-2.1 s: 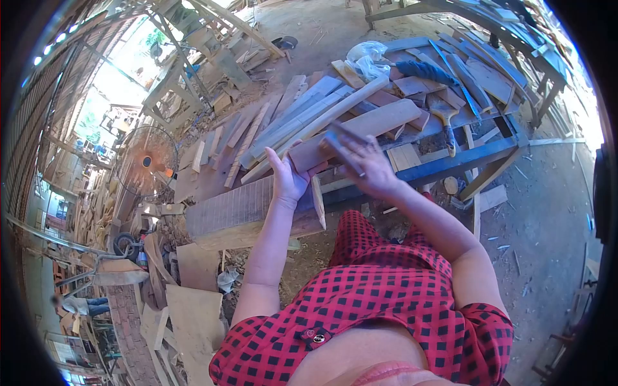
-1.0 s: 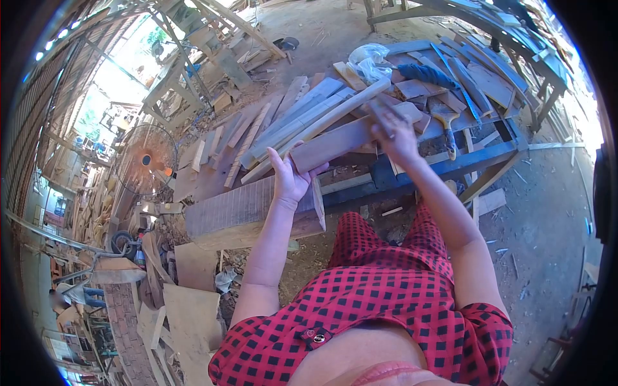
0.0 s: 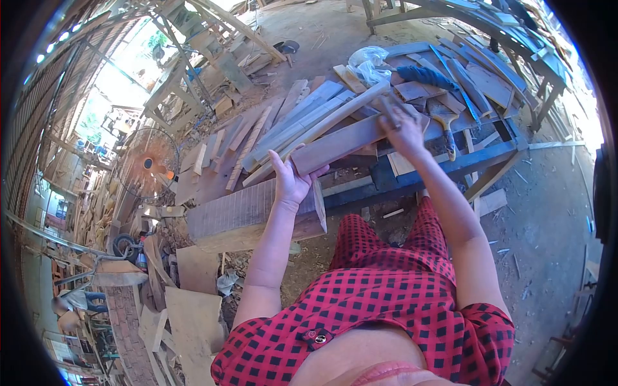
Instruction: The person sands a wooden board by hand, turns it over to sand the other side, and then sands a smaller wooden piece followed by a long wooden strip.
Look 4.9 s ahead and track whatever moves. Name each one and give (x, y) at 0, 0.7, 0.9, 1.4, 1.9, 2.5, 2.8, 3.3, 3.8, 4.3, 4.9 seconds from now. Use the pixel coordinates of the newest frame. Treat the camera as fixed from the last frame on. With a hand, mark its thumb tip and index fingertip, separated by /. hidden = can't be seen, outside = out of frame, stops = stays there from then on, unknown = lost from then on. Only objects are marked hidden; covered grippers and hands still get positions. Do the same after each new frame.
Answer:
dark sanding block: (394, 111) (318, 171) (373, 138) (370, 143) (382, 121) (316, 155) (365, 127) (372, 123) (381, 118) (362, 132) (410, 107)
right hand: (381, 120)/(388, 106) (320, 195)/(310, 169) (363, 158)/(361, 131) (355, 161)/(358, 133) (371, 139)/(373, 113) (313, 177)/(306, 149) (354, 144)/(353, 119) (358, 136)/(360, 112) (369, 132)/(367, 110) (349, 148)/(351, 120) (395, 117)/(399, 103)

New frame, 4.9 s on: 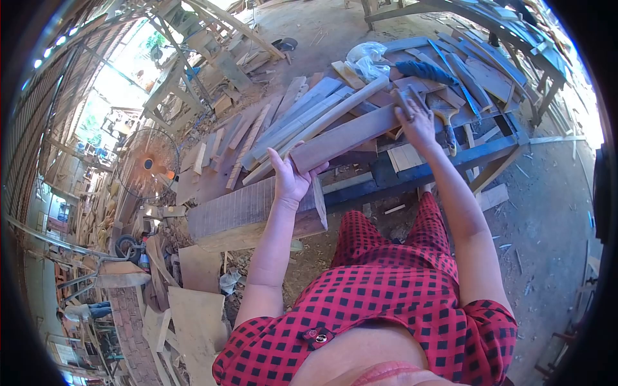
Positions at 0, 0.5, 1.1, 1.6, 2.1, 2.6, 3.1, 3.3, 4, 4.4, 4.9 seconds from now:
dark sanding block: (409, 102) (327, 164) (438, 126) (438, 137) (443, 132) (351, 131) (392, 108) (417, 99) (371, 115) (380, 109) (357, 122)
left hand: (265, 149)/(304, 142) (265, 149)/(302, 141) (295, 147)/(303, 142) (297, 148)/(301, 140) (278, 148)/(299, 147) stops
right hand: (394, 113)/(398, 98) (323, 189)/(317, 162) (425, 132)/(429, 114) (426, 147)/(434, 133) (435, 136)/(441, 118) (338, 150)/(335, 119) (379, 121)/(379, 94) (398, 105)/(403, 86) (363, 133)/(355, 103) (364, 122)/(366, 94) (352, 148)/(341, 117)

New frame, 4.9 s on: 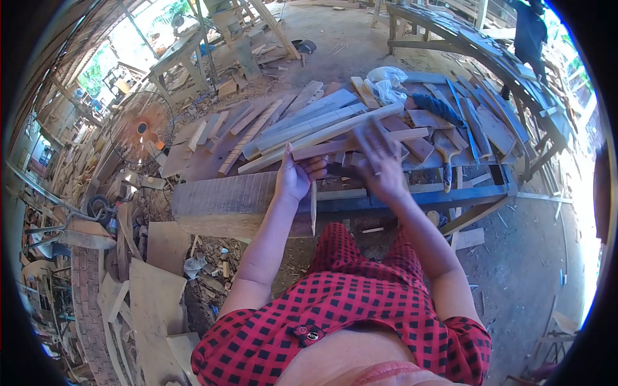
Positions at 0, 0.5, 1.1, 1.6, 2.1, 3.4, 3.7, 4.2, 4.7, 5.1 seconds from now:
flat brown wooden board: (359, 143) (360, 142) (360, 144) (365, 154) (369, 154) (366, 148) (371, 146) (369, 148) (373, 145) (367, 148)
dark sanding block: (374, 141) (379, 142) (419, 135) (389, 146) (407, 149) (424, 129) (323, 155) (432, 130) (327, 155) (424, 129)
left hand: (286, 145)/(314, 148) (285, 145)/(313, 150) (288, 146)/(309, 149) (298, 151)/(313, 149) (302, 151)/(310, 147) (314, 158)/(311, 145) (311, 166)/(309, 149) (315, 161)/(311, 146) stops
right hand: (362, 164)/(360, 132) (363, 155)/(367, 127) (409, 142)/(413, 122) (372, 154)/(379, 130) (395, 156)/(395, 137) (413, 128)/(417, 116) (312, 176)/(308, 149) (420, 134)/(425, 121) (322, 179)/(314, 150) (412, 134)/(415, 120)

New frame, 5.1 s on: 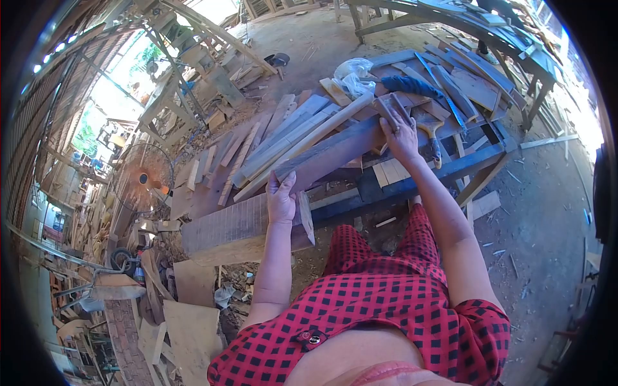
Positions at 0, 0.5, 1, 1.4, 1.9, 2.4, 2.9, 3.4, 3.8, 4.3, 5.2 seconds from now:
dark sanding block: (393, 112) (318, 161) (394, 118) (332, 168) (370, 138) (357, 147) (350, 147) (378, 130) (351, 140) (382, 121) (384, 120)
left hand: (291, 176)/(285, 164) (291, 174)/(285, 162) (287, 171)/(286, 163) (275, 171)/(282, 162) (276, 169)/(285, 161) (276, 169)/(280, 156) (275, 169)/(283, 160) (274, 168)/(285, 162) (272, 169)/(285, 163) (283, 169)/(282, 162) (294, 189)/(290, 171)
right hand: (382, 121)/(383, 105) (315, 183)/(304, 157) (379, 125)/(384, 109) (327, 190)/(319, 167) (360, 154)/(361, 135) (351, 168)/(346, 145) (338, 167)/(337, 142) (368, 146)/(368, 127) (339, 156)/(337, 132) (377, 132)/(377, 115) (372, 136)/(378, 117)

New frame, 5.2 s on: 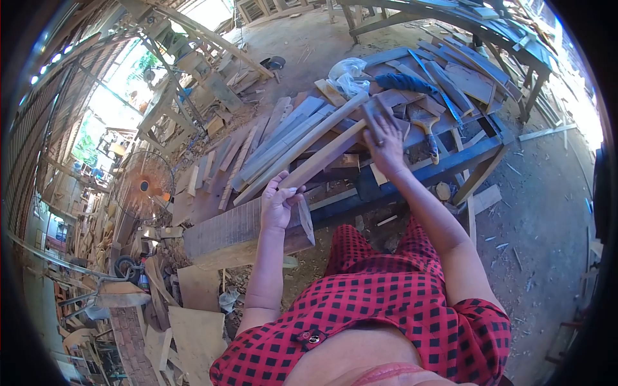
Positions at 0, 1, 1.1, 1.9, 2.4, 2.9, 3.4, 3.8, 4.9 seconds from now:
flat brown wooden board: (333, 150) (336, 141) (337, 140) (338, 150) (288, 132) (280, 139) stops
dark sanding block: (379, 118) (330, 142) (305, 168) (404, 153) (400, 160) (401, 160) (402, 160) (383, 163) (421, 161)
left hand: (292, 190)/(287, 173) (285, 185)/(287, 174) (284, 185)/(286, 175) (286, 177)/(281, 170) (232, 161)/(224, 156) (236, 160)/(228, 157) (252, 158)/(243, 150) (360, 179)/(356, 161) (417, 64)/(416, 62)
right hand: (367, 134)/(372, 115) (324, 165)/(317, 139) (308, 187)/(296, 164) (400, 171)/(395, 149) (396, 176)/(395, 156) (396, 176)/(396, 158) (396, 176)/(398, 157) (386, 170)/(379, 161) (414, 174)/(416, 150)

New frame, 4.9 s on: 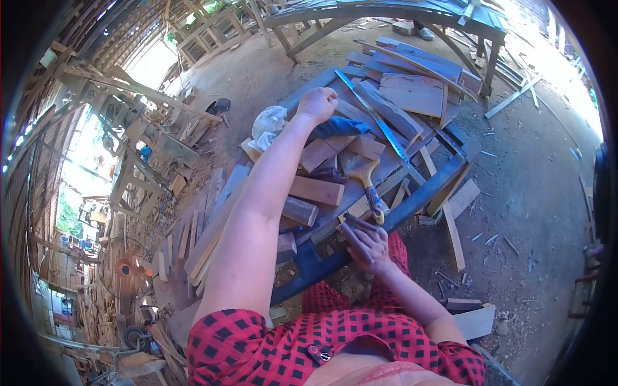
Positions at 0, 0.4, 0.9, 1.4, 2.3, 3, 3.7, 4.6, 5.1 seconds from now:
dark sanding block: (357, 234) (356, 231) (357, 231) (356, 237) (313, 192) (294, 210) (309, 191) (308, 189) (228, 265)
pale narrow wooden strip: (353, 114) (360, 118) (346, 106) (301, 103) (258, 239) (243, 251) (251, 246) (254, 243) (259, 241)
left hand: (337, 101)/(336, 98) (337, 103)/(345, 96) (314, 98)/(324, 86) (254, 113)/(253, 92) (239, 271)/(224, 253) (202, 276)/(216, 266) (208, 276)/(219, 264) stops
right hand: (353, 248)/(346, 228) (353, 242)/(347, 226) (354, 242)/(347, 225) (352, 253)/(345, 231) (307, 205)/(305, 185) (284, 223)/(281, 201) (298, 204)/(296, 182) (299, 204)/(298, 180) (233, 283)/(219, 263)

